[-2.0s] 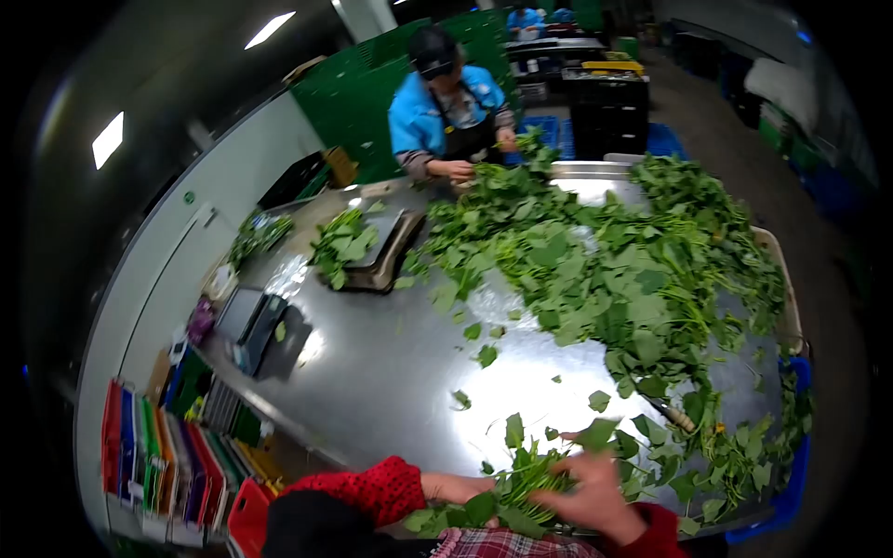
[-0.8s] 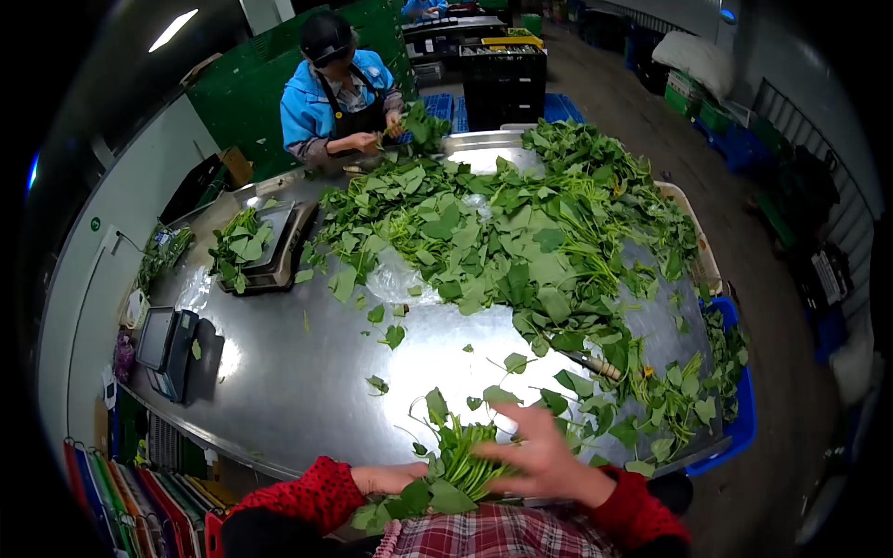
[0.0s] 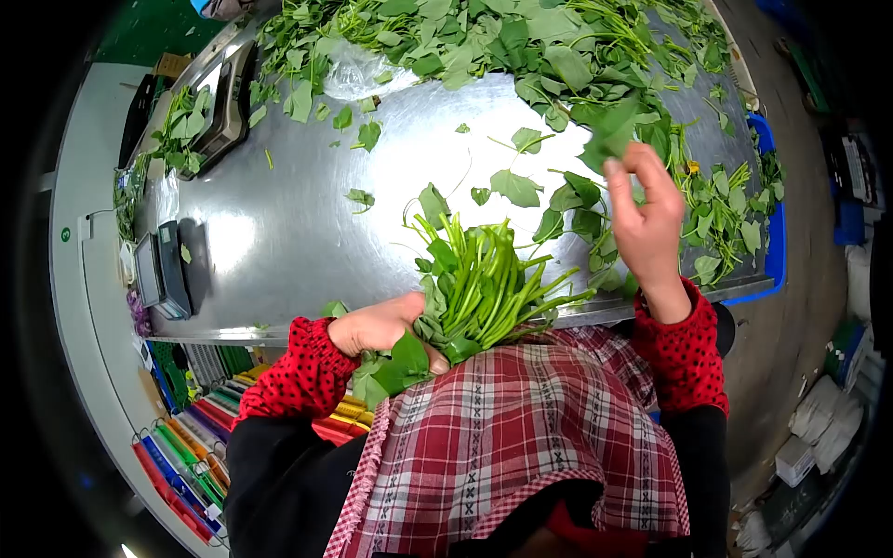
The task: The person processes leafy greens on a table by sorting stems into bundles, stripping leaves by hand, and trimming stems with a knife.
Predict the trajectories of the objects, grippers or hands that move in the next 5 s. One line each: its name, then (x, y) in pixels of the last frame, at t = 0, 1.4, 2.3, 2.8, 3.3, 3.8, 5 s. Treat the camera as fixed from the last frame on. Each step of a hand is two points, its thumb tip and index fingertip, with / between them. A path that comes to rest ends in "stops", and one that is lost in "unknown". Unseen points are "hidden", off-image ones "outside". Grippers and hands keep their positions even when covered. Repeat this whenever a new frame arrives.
thick bundle of leafy greens: (463, 300) (475, 316) (480, 321) (479, 322) (467, 322) (463, 323) (461, 311)
left hand: (443, 371)/(475, 328) (434, 384)/(473, 332) (447, 382)/(472, 344) (444, 385)/(469, 345) (443, 386)/(458, 352) (422, 389)/(470, 332) (432, 382)/(464, 321)
right hand: (603, 171)/(607, 157) (515, 253)/(519, 255) (542, 276)/(550, 272) (561, 148)/(539, 150) (500, 271)/(500, 243) (527, 289)/(518, 299) (530, 285)/(513, 280)

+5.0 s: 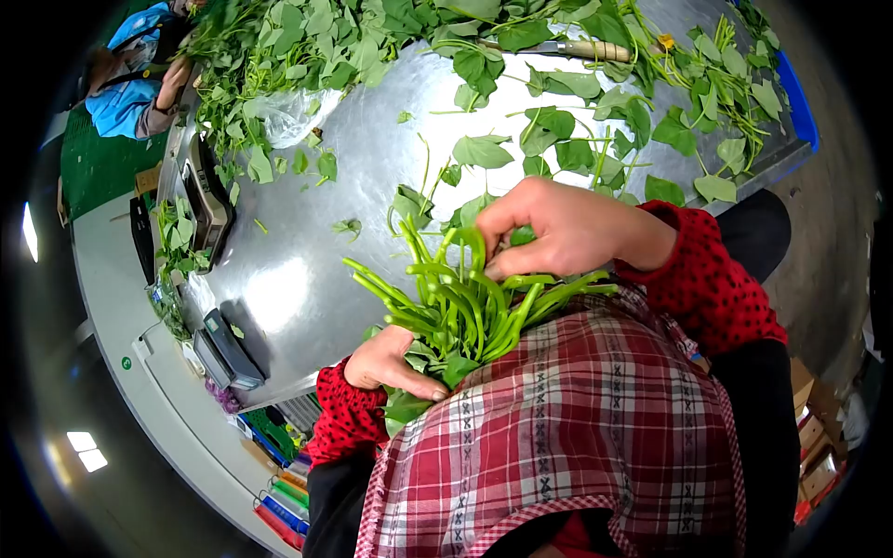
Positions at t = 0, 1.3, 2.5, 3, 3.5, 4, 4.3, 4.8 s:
thick bundle of leafy greens: (453, 318) (456, 318) (448, 325) (443, 312) (436, 317) (442, 321) (449, 321) (425, 321)
left hand: (442, 401)/(464, 325) (437, 403)/(454, 321) (437, 408)/(454, 329) (432, 395)/(437, 304) (428, 396)/(438, 305) (434, 395)/(440, 309) (439, 401)/(445, 311) (448, 392)/(475, 329)
right hand: (496, 278)/(477, 278) (530, 137)/(532, 126) (429, 266)/(451, 285) (493, 214)/(485, 191) (543, 111)/(541, 85) (521, 197)/(523, 201) (514, 145)/(515, 162) (424, 325)/(378, 191)

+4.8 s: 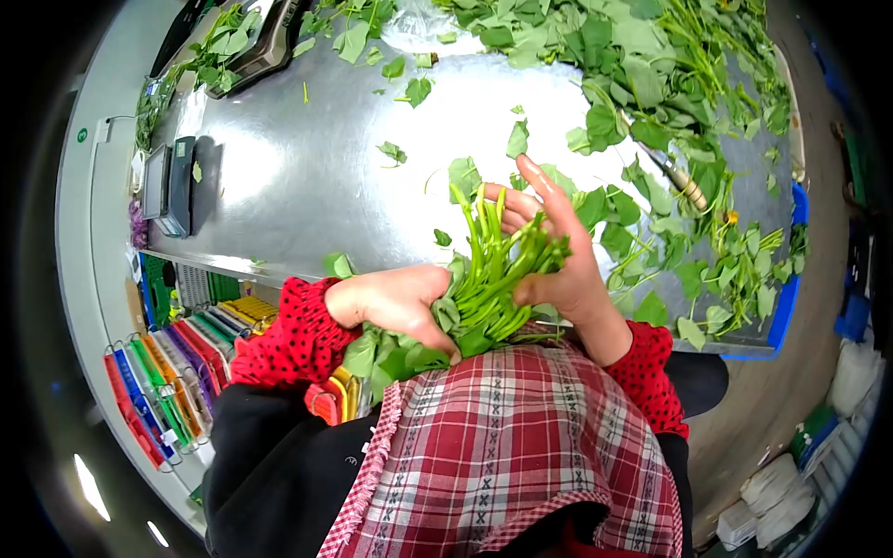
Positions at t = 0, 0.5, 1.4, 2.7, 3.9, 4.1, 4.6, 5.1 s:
thick bundle of leafy greens: (477, 290) (627, 262) (700, 195) (561, 215) (472, 151) (467, 147) (478, 154) (452, 119)
left hand: (445, 364)/(490, 322) (418, 142)/(379, 119) (548, 155)/(521, 101) (485, 249)/(467, 247) (492, 235)/(518, 224) (490, 238)/(517, 222) (526, 259)/(528, 228) (477, 201)/(502, 188)
right hand: (510, 297)/(522, 161) (685, 227)/(702, 181) (770, 142)/(782, 97) (657, 156)/(642, 90) (535, 183)/(542, 165) (664, 169)/(676, 151) (505, 191)/(519, 193) (509, 300)/(518, 293)

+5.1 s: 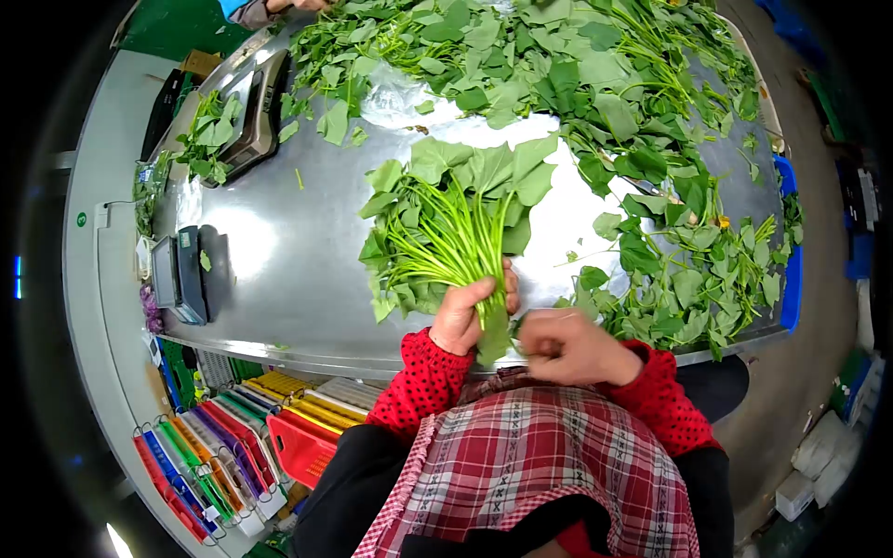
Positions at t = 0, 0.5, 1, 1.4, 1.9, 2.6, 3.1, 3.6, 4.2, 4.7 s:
thick bundle of leafy greens: (453, 234) (417, 230) (332, 217) (346, 185) (341, 192) (326, 180) (292, 194) (293, 204) stops
wooden-handled knife: hidden hidden hidden hidden hidden hidden hidden hidden (717, 279) (784, 301)
heap of leaf scraps: (677, 279) (677, 279) (677, 279) (677, 279) (677, 279) (677, 279) (677, 279) (677, 279) (685, 273) (728, 280)
left hand: (485, 281)/(505, 262) (492, 260)/(500, 249) (373, 232)/(375, 209) (329, 230)/(324, 227) (341, 251)/(305, 238) (313, 226)/(295, 223) (305, 229)/(284, 235) (552, 312)/(531, 241) (633, 242)/(624, 165) (702, 256)/(710, 209)
right hand: (529, 366)/(536, 359) (511, 305)/(522, 282) (554, 323)/(559, 286) (551, 360)/(549, 331) (536, 357)/(538, 330) (542, 353)/(545, 329) (580, 315)/(583, 299) (685, 224)/(688, 205) (707, 288)/(712, 278) (780, 291)/(769, 296)

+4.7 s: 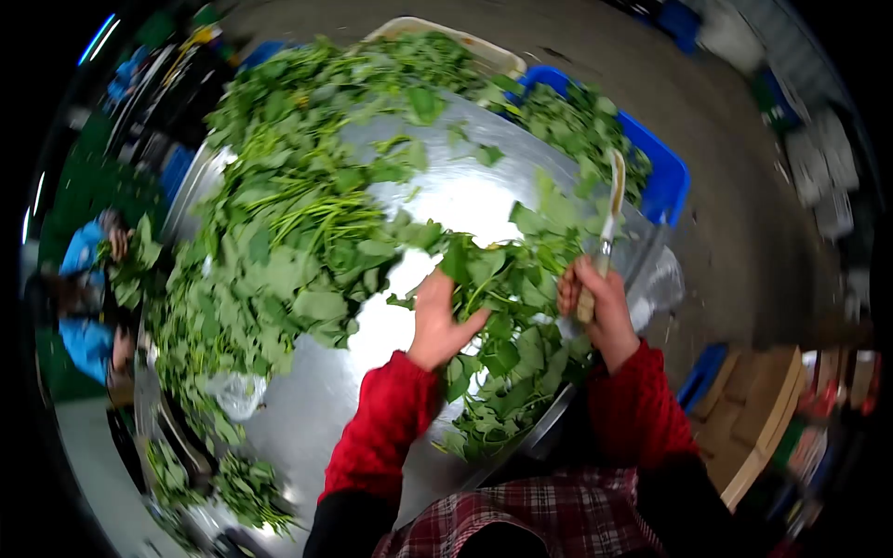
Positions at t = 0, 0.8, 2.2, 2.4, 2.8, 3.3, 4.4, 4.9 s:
loose bundle of leafy greens: hidden hidden (278, 313) (345, 393) (349, 427) (358, 444) (349, 458) (336, 473)
wooden-handled knife: (603, 254) (645, 264) (565, 242) stops
heap of leaf scraps: (516, 321) (601, 141) hidden hidden hidden hidden hidden hidden
left hand: (482, 320)/(452, 271) (618, 220)/(602, 166) (382, 408)/(351, 386) (371, 432)/(385, 416) (352, 453)/(367, 450) (318, 487)/(322, 484) (336, 476)/(337, 476) (331, 483)/(332, 482)
right hand: (582, 260)/(576, 278) (640, 247)/(625, 262) (317, 337)/(328, 327) (398, 449)/(403, 440) (401, 458)/(405, 453) (427, 470)/(430, 469) (435, 500)/(441, 494) (418, 499)/(416, 495)

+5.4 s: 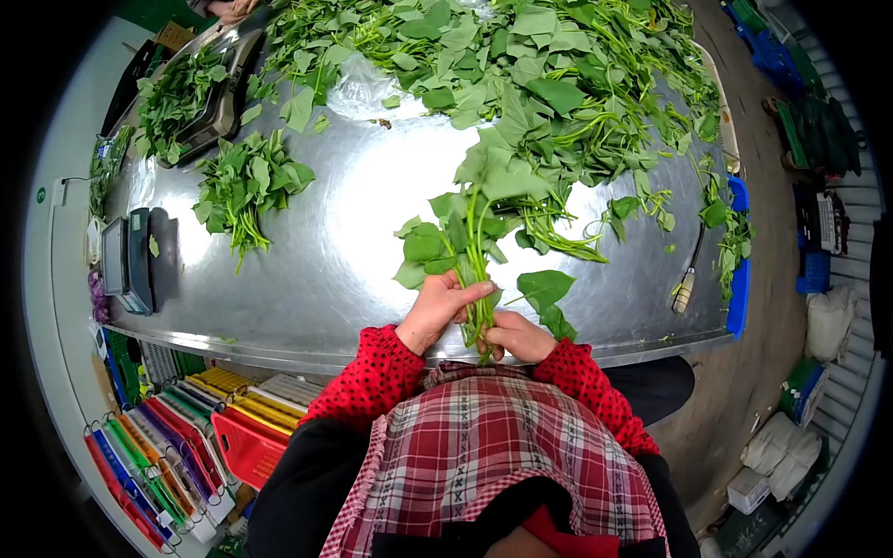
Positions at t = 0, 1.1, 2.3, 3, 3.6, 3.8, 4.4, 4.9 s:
loose bundle of leafy greens: (467, 251) (415, 259) (394, 242) (406, 219) (444, 222) (449, 221) (464, 232) (461, 216)
small bunch of leafy stems: (551, 227) (551, 227) (551, 227) (532, 178) hidden hidden hidden hidden
left hand: (484, 289)/(485, 286) (448, 251)/(447, 252) (433, 250)/(435, 241) (449, 249)/(446, 243) (477, 263)/(472, 247) (481, 267)/(475, 251) (491, 282)/(484, 268) (479, 267)/(481, 252)
right hand: (486, 332)/(478, 338) (554, 210)/(560, 215) (444, 250)/(438, 230) (542, 238)/(537, 229) (486, 294)/(491, 274) (490, 298)/(492, 277) (511, 262)/(518, 273) (489, 271)/(497, 242)

